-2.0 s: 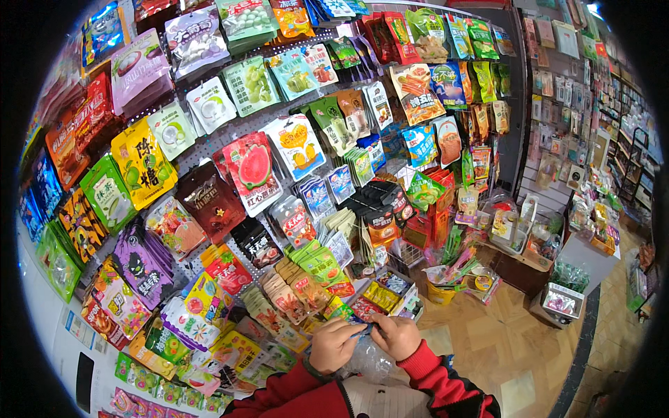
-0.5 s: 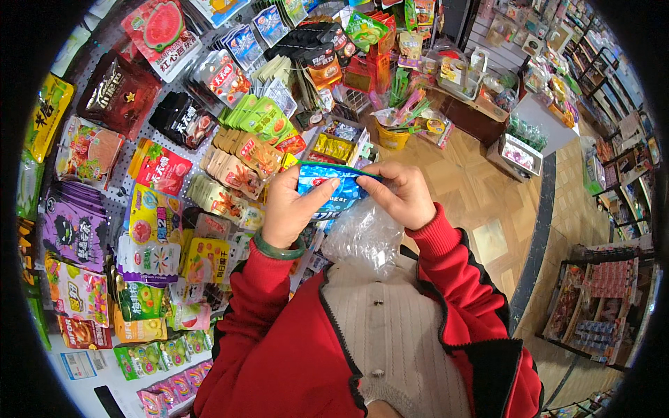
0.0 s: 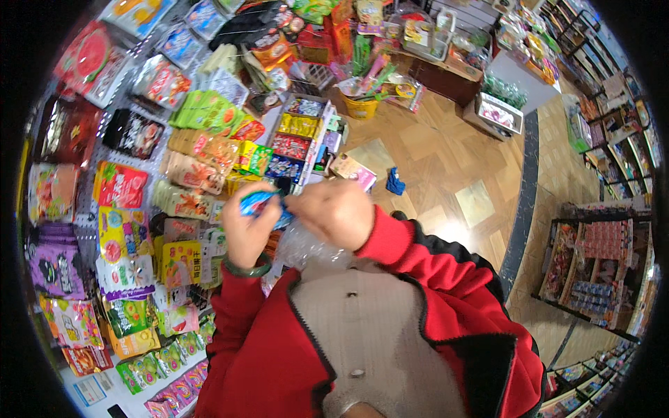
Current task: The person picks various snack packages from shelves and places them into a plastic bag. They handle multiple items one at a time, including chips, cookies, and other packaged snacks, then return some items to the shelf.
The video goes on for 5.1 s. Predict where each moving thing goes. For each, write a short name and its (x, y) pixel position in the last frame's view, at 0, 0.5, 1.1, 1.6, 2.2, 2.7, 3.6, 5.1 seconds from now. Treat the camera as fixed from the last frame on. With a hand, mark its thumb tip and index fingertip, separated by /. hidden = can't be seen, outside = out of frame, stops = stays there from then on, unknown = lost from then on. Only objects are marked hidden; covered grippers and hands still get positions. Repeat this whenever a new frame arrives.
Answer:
blue candy pouch: (266, 207) (388, 163) (423, 98) outside outside outside outside outside
crumpled clear plastic bag: (308, 249) (426, 198) (450, 138) (384, 10) outside outside outside outside
left hand: (275, 198)/(270, 189) (385, 162)/(389, 157) (420, 103)/(420, 97) outside outside outside outside outside
right hand: (305, 217)/(295, 205) (424, 176)/(412, 155) (452, 112)/(443, 90) outside outside outside outside outside

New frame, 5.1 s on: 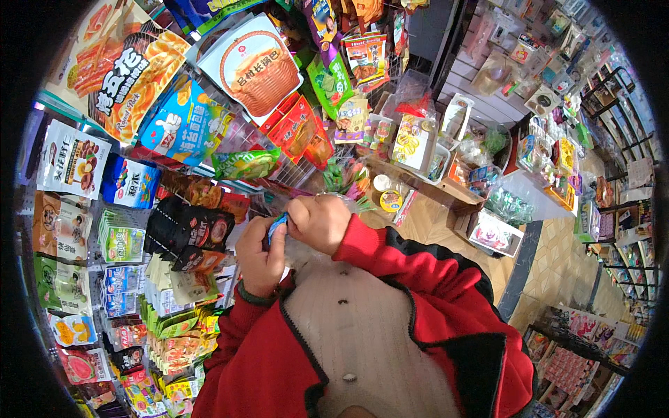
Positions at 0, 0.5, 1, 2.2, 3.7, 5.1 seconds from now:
blue candy pouch: (278, 227) (279, 220) (281, 218) (231, 235) hidden hidden
crumpled clear plastic bag: (305, 254) (308, 247) (313, 244) (268, 252) hidden (124, 349)
left hand: (282, 226)/(277, 226) (280, 218)/(276, 218) (285, 216)/(281, 216) (234, 234)/(221, 219) unknown
right hand: (289, 222)/(296, 212) (289, 216)/(286, 204) (298, 213)/(298, 198) (247, 211)/(234, 204) unknown

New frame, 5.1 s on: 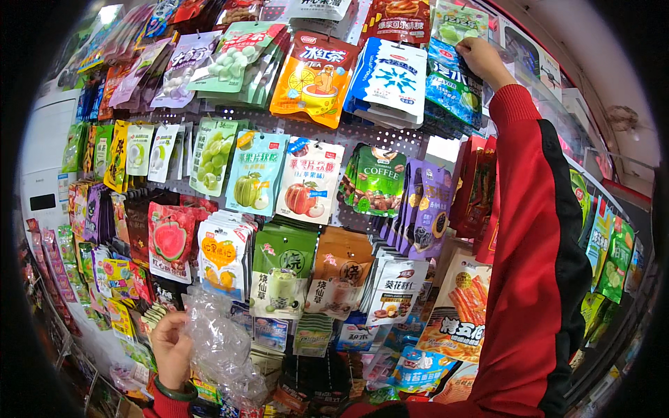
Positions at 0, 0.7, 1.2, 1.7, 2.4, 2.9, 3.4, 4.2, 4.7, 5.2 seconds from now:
crumpled clear plastic bag: (222, 345) (218, 346) (230, 271) (398, 122) (402, 112) (401, 112) (402, 114) (392, 112) hidden hidden
left hand: (186, 337)/(186, 320) (182, 334)/(178, 319) (196, 213)/(199, 211) (441, 63)/(450, 56) (432, 62)/(444, 59) (431, 57)/(445, 55) (434, 60)/(448, 57) (429, 76)/(436, 72) (361, 289)/(384, 278) (389, 397)/(408, 397)
right hand: (456, 47)/(457, 47) (457, 48)/(458, 49) (456, 48)/(458, 47) (449, 45)/(451, 44) (450, 45)/(449, 47) (451, 43)/(449, 45) (450, 44)/(448, 49) (440, 54)/(452, 55) unknown

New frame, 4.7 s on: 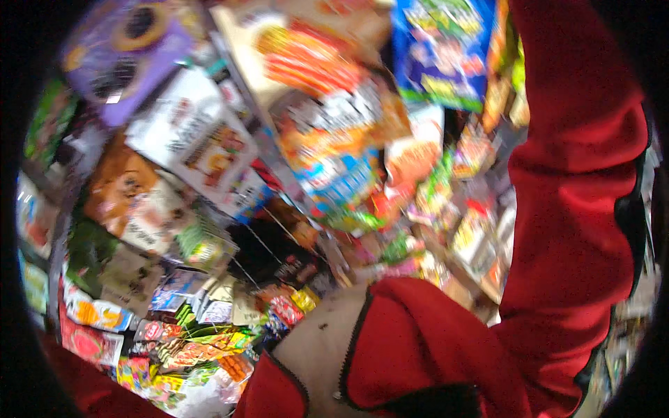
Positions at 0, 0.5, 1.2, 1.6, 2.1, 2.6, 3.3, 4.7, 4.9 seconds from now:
crumpled clear plastic bag: hidden hidden (436, 303) (397, 352) (396, 364) (396, 366) (428, 333) (464, 313) (467, 315)
long red snack packet: hidden (478, 200) (478, 200) (478, 200) (478, 200) (481, 200) (483, 223) (465, 258) (468, 260)
left hand: (109, 256)/(103, 217) (305, 291)/(329, 276) (425, 273)/(422, 268) (382, 337)/(381, 333) (386, 355)/(382, 353) (383, 357)/(381, 354) (413, 318)/(409, 314) (474, 287)/(472, 276) (477, 288)/(474, 276)

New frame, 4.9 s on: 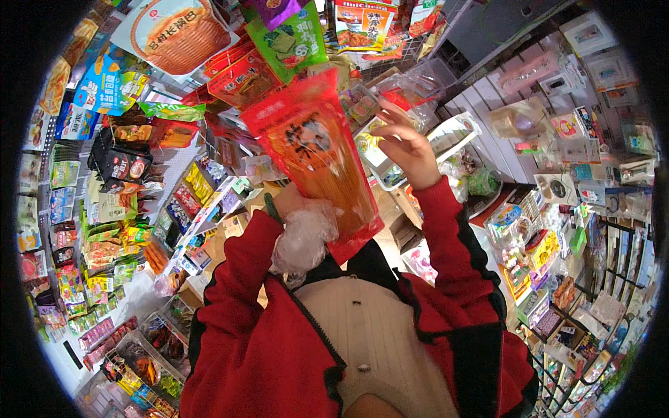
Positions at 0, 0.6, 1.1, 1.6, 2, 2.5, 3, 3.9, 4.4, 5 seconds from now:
crumpled clear plastic bag: (303, 240) (272, 253) (249, 258) (244, 259) (257, 265) (284, 281) (291, 287) (297, 289) (291, 280) (286, 269)
long red snack packet: (317, 162) (309, 140) (295, 110) (271, 105) (270, 106) (296, 111) (299, 119) (297, 112) (292, 101) (292, 101)
left hand: (325, 207)/(334, 188) (264, 217)/(264, 212) (231, 233)/(233, 230) (227, 234)/(229, 230) (240, 239)/(241, 236) (264, 256)/(265, 252) (271, 264)/(273, 260) (276, 266)/(278, 263) (276, 252)/(279, 249) (275, 237)/(277, 235)
right hand: (383, 145)/(374, 133) (328, 139)/(322, 134) (311, 105)/(302, 105) (290, 99)/(286, 104) (292, 105)/(287, 108) (303, 103)/(304, 104) (306, 109)/(301, 108) (309, 114)/(311, 112) (371, 121)/(374, 117) (403, 112)/(403, 125)

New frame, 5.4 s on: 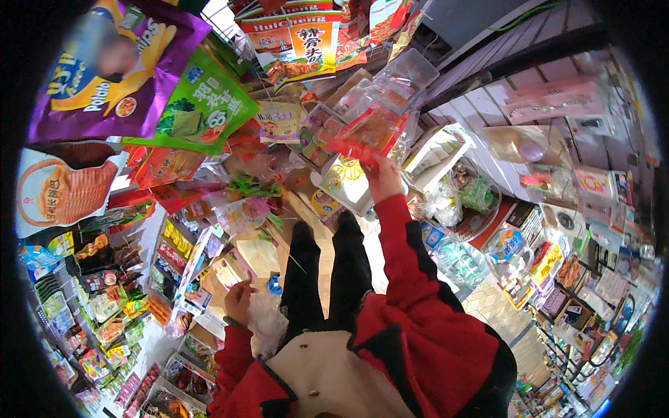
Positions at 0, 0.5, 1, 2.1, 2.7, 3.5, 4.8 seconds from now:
crumpled clear plastic bag: (266, 319) (256, 315) (218, 299) (239, 311) (232, 322) (235, 341) (238, 343)
long red snack packet: (368, 136) (266, 324) (225, 280) (244, 301) (235, 176) (225, 164) (234, 152)
left hand: (247, 287)/(248, 280) (265, 274)/(257, 241) (212, 244)/(217, 229) (255, 308)/(259, 296) (230, 322)/(229, 315) (235, 341)/(235, 337) (234, 332)/(234, 328)
right hand: (374, 158)/(372, 156) (308, 296)/(289, 281) (346, 284)/(327, 278) (334, 273)/(320, 254) (270, 169)/(268, 162) (243, 158)/(242, 155) (255, 138)/(258, 140)

